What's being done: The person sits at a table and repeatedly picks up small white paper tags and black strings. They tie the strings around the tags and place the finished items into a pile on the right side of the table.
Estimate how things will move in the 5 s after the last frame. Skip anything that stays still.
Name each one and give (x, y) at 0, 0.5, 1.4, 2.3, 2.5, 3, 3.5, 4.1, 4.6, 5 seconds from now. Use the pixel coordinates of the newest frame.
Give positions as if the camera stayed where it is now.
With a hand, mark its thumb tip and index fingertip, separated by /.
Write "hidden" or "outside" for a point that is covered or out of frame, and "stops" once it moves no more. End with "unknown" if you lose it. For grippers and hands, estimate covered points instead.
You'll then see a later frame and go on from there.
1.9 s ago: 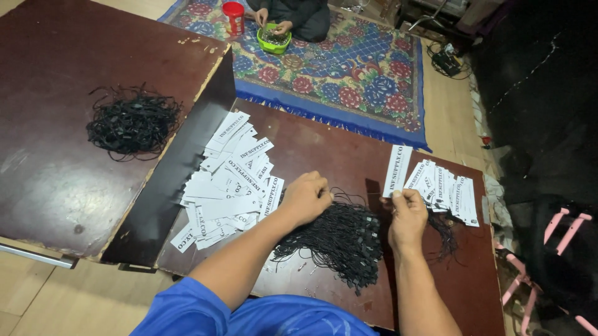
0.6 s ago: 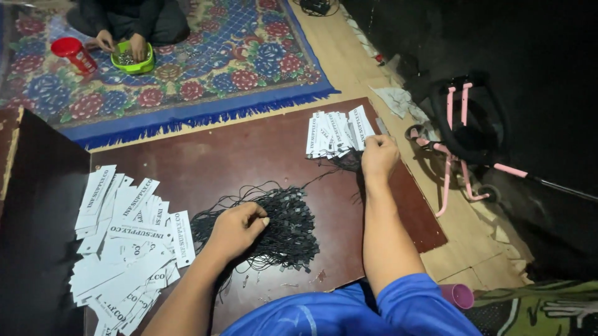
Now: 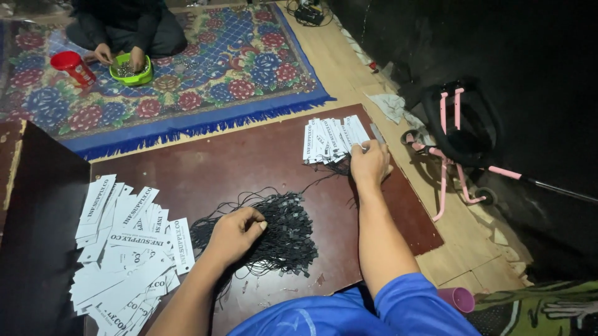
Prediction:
left hand: (262, 225)/(262, 221) (253, 218)/(256, 215) (251, 217)/(243, 210) (243, 208)/(240, 201) (245, 209)/(242, 201) (247, 210)/(243, 202) (249, 210)/(244, 198) (267, 218)/(267, 204) (256, 205)/(249, 183) (261, 205)/(258, 202)
right hand: (357, 147)/(363, 148) (333, 150)/(336, 145) (275, 203)/(275, 203) (288, 186)/(287, 185) (283, 190)/(287, 186) (284, 190)/(286, 189) (283, 190)/(286, 189) (271, 197)/(270, 196) (271, 191)/(267, 189) (272, 188)/(272, 188)

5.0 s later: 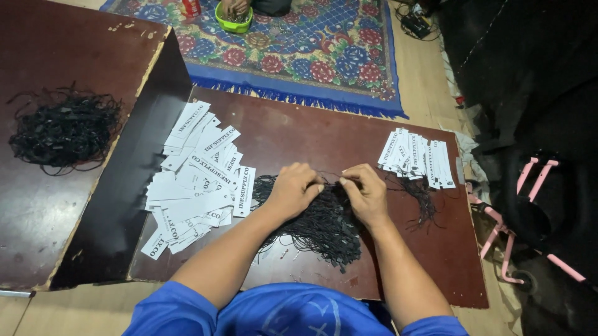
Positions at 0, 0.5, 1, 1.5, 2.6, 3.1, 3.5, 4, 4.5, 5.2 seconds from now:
left hand: (321, 188)/(320, 184) (318, 182)/(312, 184) (306, 173)/(310, 170) (312, 182)/(319, 177) (320, 184)/(321, 161) (307, 171)/(307, 173) (301, 167)/(301, 169) (319, 181)/(309, 183) (327, 187)/(316, 191) (322, 186)/(315, 192)
right hand: (343, 177)/(343, 177) (345, 177)/(343, 174) (350, 176)/(346, 172) (327, 189)/(327, 174) (333, 182)/(336, 183) (342, 178)/(343, 180) (339, 178)/(338, 171) (329, 185)/(328, 175) (321, 189)/(323, 190) (322, 190)/(324, 190)

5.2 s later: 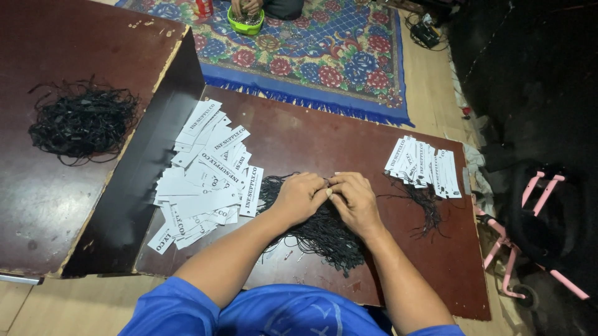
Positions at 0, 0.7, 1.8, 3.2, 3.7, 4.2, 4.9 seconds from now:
black string: (329, 184) (329, 184) (328, 185) (344, 182) stops
left hand: (329, 190)/(321, 195) (328, 189)/(321, 194) (326, 191)/(324, 195) (234, 149)/(223, 146) stops
right hand: (329, 193)/(330, 193) (328, 192)/(332, 193) (328, 193)/(330, 194) (348, 181)/(348, 186) stops

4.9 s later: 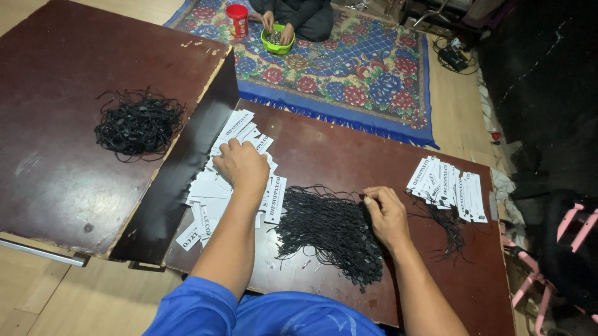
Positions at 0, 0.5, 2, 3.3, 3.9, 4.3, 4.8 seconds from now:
left hand: (261, 157)/(250, 155) (259, 156)/(248, 152) (248, 146)/(249, 149) (260, 157)/(256, 152) (289, 186)/(283, 169) (283, 179)/(275, 165) (283, 179)/(268, 166)

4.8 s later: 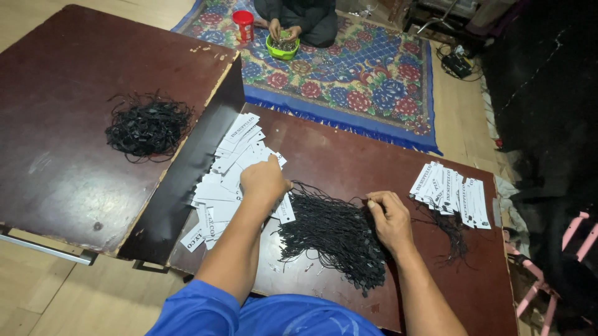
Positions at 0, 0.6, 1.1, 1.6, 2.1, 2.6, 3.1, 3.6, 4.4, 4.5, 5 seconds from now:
white paper tag: (284, 207) (284, 207) (285, 210) (299, 202) (328, 207) (348, 188) (361, 192) (350, 211) (353, 215) stops
left hand: (288, 181)/(272, 168) (284, 179)/(277, 175) (281, 177)/(279, 171) (311, 180)/(304, 182) (324, 168)/(328, 185) (318, 161)/(313, 166) (339, 178)/(334, 187) (343, 208)/(342, 203) (350, 198)/(362, 197) (351, 201)/(362, 192) (357, 211)/(364, 198)
right hand: (370, 201)/(370, 205) (371, 201)/(370, 205) (371, 200)/(370, 205) (370, 200)/(368, 204) (364, 202)/(364, 206) (356, 210)/(356, 211) (381, 197)/(378, 202) (375, 200)/(373, 204) (364, 203)/(363, 206) (364, 203)/(363, 207) (369, 201)/(368, 205)

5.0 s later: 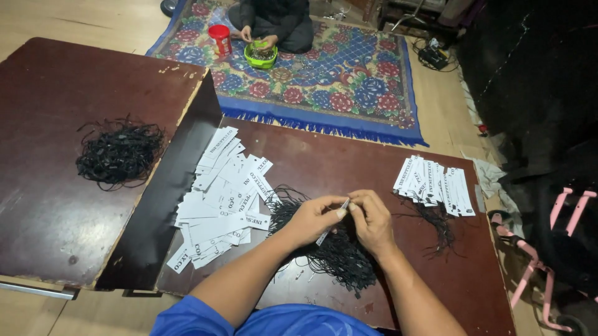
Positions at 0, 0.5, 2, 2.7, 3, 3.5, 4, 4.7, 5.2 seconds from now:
white paper tag: (332, 222) (331, 225) (328, 233) (335, 233) (336, 233) (326, 231) (330, 229) (341, 196) (347, 191)
black string: (349, 205) (347, 206) (342, 210) (339, 207) (338, 207) (337, 207) (337, 205) stops
left hand: (341, 214)/(348, 200) (344, 215)/(350, 200) (336, 210)/(341, 208) (337, 207)/(338, 210) (335, 204)/(334, 211) (334, 205)/(333, 211) (331, 203)/(332, 209) (326, 195)/(324, 194) (327, 199)/(320, 202)
right hand: (352, 202)/(351, 206) (349, 203)/(351, 207) (344, 208)/(345, 213) (340, 207)/(342, 210) (339, 210)/(339, 209) (337, 211)/(338, 211) (339, 212)/(338, 209) (349, 205)/(348, 205) (352, 202)/(352, 203)

